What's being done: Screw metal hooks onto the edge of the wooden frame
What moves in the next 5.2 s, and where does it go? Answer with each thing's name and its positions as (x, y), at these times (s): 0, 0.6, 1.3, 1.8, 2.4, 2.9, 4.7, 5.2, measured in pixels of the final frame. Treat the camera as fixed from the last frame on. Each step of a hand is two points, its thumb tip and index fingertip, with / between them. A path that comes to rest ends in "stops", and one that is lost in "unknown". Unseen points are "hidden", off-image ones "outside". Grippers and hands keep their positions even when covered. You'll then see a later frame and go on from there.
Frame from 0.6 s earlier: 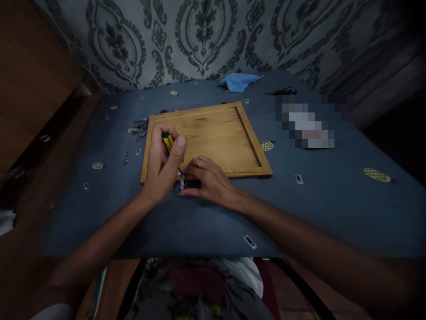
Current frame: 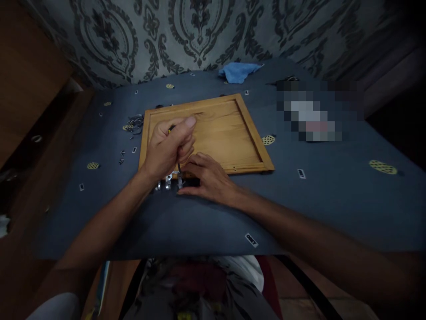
yellow and black screwdriver: (176, 149) (166, 154) (164, 156) (157, 140) (153, 138) (199, 137) stops
left hand: (208, 105)/(175, 142) (177, 96)/(159, 144) (172, 99)/(155, 147) (143, 88)/(150, 137) (140, 102)/(147, 130) (163, 127)/(159, 124) (134, 144)/(138, 147) unknown
right hand: (174, 194)/(178, 174) (174, 195)/(178, 172) (177, 198)/(177, 171) (178, 195)/(179, 174) (178, 192)/(182, 175) (182, 195)/(181, 173) (176, 182)/(180, 172) (175, 186)/(181, 173)

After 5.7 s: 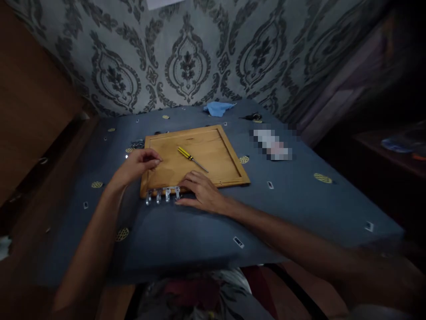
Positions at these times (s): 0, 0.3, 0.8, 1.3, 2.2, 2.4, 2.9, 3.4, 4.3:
left hand: (159, 161)/(159, 161) (171, 177)/(171, 176) (176, 187)/(177, 189) (178, 188)/(180, 190) (178, 188)/(181, 191) (181, 188)/(182, 192) (177, 184)/(178, 182) (184, 205)/(179, 180) (180, 201)/(177, 179)
right hand: (175, 205)/(177, 188) (175, 206)/(177, 188) (176, 205)/(178, 190) (176, 205)/(181, 191) (176, 206)/(181, 190) (176, 206)/(182, 191) (176, 207)/(178, 188) (177, 205)/(179, 190) (188, 152)/(190, 152)

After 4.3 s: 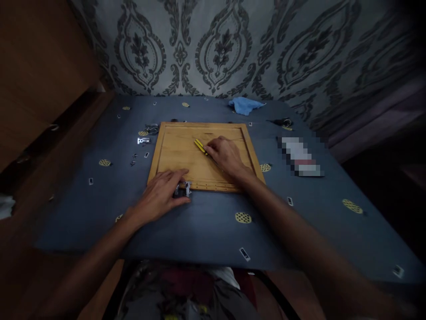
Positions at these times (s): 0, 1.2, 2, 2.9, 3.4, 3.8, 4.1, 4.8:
yellow and black screwdriver: (205, 150) (207, 160) (203, 163) (207, 165) (205, 167) (204, 167) (202, 167) (200, 167)
right hand: (205, 146)/(206, 147) (199, 162)/(209, 158) (194, 167)/(204, 162) (198, 168)/(210, 163) (196, 171)/(205, 166) (195, 171)/(204, 165) (190, 172)/(195, 166) (188, 172)/(189, 166)

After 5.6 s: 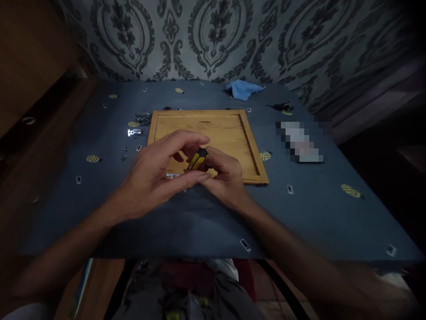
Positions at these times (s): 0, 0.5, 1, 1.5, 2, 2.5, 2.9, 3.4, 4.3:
yellow and black screwdriver: (196, 163) (193, 157) (194, 157) (192, 152) (192, 154) (197, 155) (203, 158) (208, 152) (206, 158)
left hand: (206, 173)/(211, 147) (204, 160)/(210, 150) (195, 160)/(201, 138) (189, 152)/(193, 129) (190, 154)/(197, 136) (208, 142)/(196, 146) (219, 139)/(196, 166) (228, 112)/(184, 152) (218, 129)/(189, 158)
right hand: (186, 168)/(199, 175) (184, 196)/(182, 169) (179, 197)/(184, 176) (179, 196)/(185, 178) (179, 198)/(185, 176) (179, 196)/(185, 176) (179, 195)/(186, 179) (179, 196)/(184, 177) (179, 196)/(184, 176)

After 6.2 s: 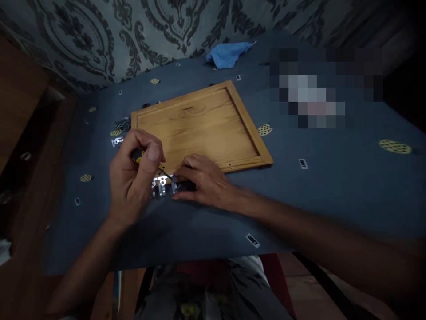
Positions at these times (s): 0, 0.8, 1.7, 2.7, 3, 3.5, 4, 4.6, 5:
yellow and black screwdriver: (154, 165) (153, 161) (146, 159) (132, 185) (127, 210) (144, 220) (164, 214) (165, 210) (167, 207)
left hand: (157, 138)/(155, 156) (154, 152)/(136, 142) (141, 149)/(128, 134) (133, 189)/(137, 186) (122, 217)/(129, 209) (145, 227)/(146, 228) (161, 228)/(166, 207) (161, 225)/(164, 204) (163, 223)/(167, 203)

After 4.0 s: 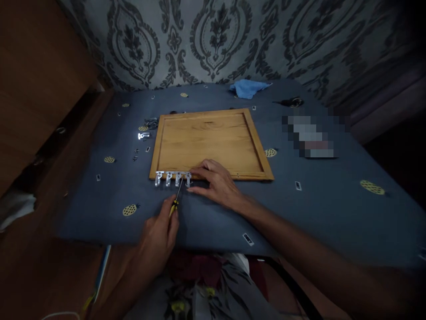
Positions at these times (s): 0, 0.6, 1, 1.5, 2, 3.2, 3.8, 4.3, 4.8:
yellow and black screwdriver: (176, 202) (177, 200) (178, 198) (179, 196) (191, 180) (222, 160) (214, 156) (207, 155) (184, 143)
left hand: (173, 212)/(178, 198) (173, 210)/(176, 195) (174, 209)/(177, 195) (175, 208)/(176, 194) (191, 190)/(187, 174) (191, 190)/(187, 171) (195, 182)/(189, 162) (213, 158)/(215, 144) (181, 137)/(181, 127)
right hand: (185, 190)/(187, 173) (185, 189)/(187, 172) (185, 190)/(187, 173) (185, 190)/(187, 173) (190, 183)/(188, 156) (208, 156)/(205, 162) (199, 155)/(204, 168) (196, 160)/(200, 175) (187, 188)/(189, 170)

